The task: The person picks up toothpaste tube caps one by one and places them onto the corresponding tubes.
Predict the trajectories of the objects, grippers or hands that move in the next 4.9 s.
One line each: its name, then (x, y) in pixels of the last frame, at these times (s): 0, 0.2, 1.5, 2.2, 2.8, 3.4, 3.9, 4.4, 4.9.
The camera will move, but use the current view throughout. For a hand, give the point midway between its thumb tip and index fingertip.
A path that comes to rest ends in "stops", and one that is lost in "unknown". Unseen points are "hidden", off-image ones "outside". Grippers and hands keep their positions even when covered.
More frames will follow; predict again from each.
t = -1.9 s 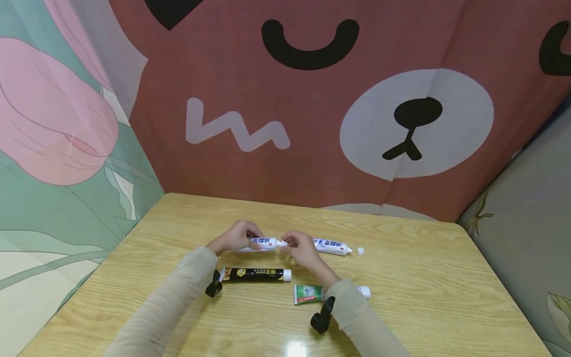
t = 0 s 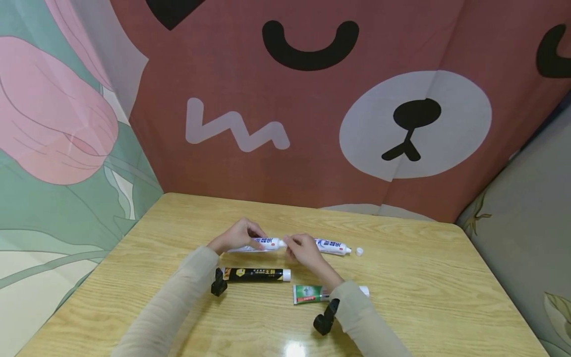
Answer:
left hand: (268, 245) (268, 246) (270, 246) (269, 242) (272, 239) (299, 236) (315, 235) (325, 235) (327, 238)
right hand: (285, 244) (285, 246) (287, 244) (287, 249) (294, 248) (317, 247) (340, 244) (360, 242) (370, 244)

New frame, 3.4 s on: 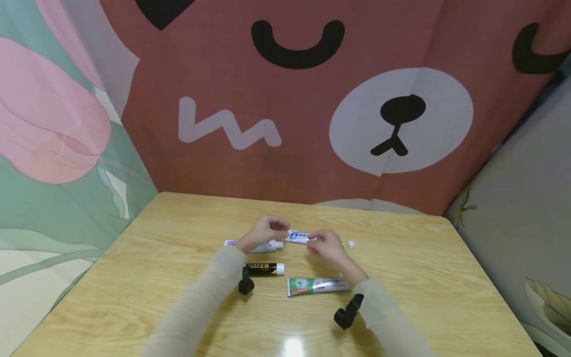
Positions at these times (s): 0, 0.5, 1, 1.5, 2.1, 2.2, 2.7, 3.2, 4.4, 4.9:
left hand: (291, 231) (308, 229) (317, 230) (319, 232) (320, 237) (320, 237) (320, 238) (319, 240) (320, 233) (321, 234)
right hand: (310, 241) (331, 238) (351, 236) (360, 238) (354, 242) (353, 243) (351, 244) (351, 245) (351, 237) (349, 237)

